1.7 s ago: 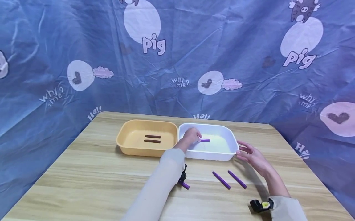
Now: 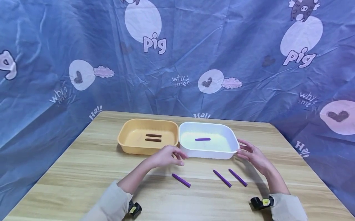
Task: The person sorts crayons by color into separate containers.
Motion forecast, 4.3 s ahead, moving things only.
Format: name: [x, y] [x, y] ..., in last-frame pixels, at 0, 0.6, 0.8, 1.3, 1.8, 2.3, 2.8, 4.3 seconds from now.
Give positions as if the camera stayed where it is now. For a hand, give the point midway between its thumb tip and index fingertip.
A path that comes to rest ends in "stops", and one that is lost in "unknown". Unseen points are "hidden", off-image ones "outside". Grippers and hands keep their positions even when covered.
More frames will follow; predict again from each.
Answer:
purple crayon: [181, 180] [181, 180] [181, 180] [181, 181] [182, 180] [184, 176] [187, 168] [205, 139]
left hand: [189, 164] [184, 176] [181, 180] [180, 181] [180, 181] [182, 177] [185, 170] [204, 141]

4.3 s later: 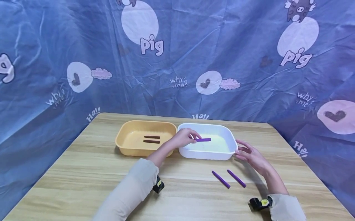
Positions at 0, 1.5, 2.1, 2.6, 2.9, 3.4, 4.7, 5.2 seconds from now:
left hand: [202, 142] [203, 143] [206, 142] [212, 147] [220, 156] [226, 171] [221, 180] [221, 180]

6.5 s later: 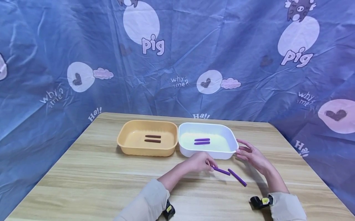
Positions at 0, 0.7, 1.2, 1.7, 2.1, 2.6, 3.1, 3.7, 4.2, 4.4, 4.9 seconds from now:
purple crayon: [221, 171] [221, 159] [216, 145] [207, 134] [204, 133] [201, 137] stops
left hand: [219, 171] [219, 160] [214, 146] [207, 135] [204, 134] [203, 136] [204, 135] [204, 136] [225, 154] [233, 166] [242, 174]

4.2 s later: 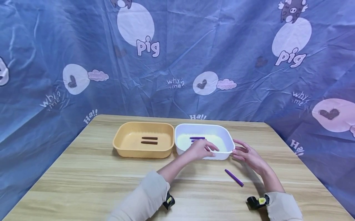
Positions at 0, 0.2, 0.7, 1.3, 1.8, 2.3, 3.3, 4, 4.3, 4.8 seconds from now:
purple crayon: [234, 178] [234, 178] [234, 178] [235, 178] [235, 177] [232, 177] [227, 164] [214, 145] [209, 143] [204, 144]
left hand: [221, 155] [230, 166] [239, 174] [238, 176] [235, 179] [233, 179] [226, 166] [214, 147] [210, 144] [204, 146]

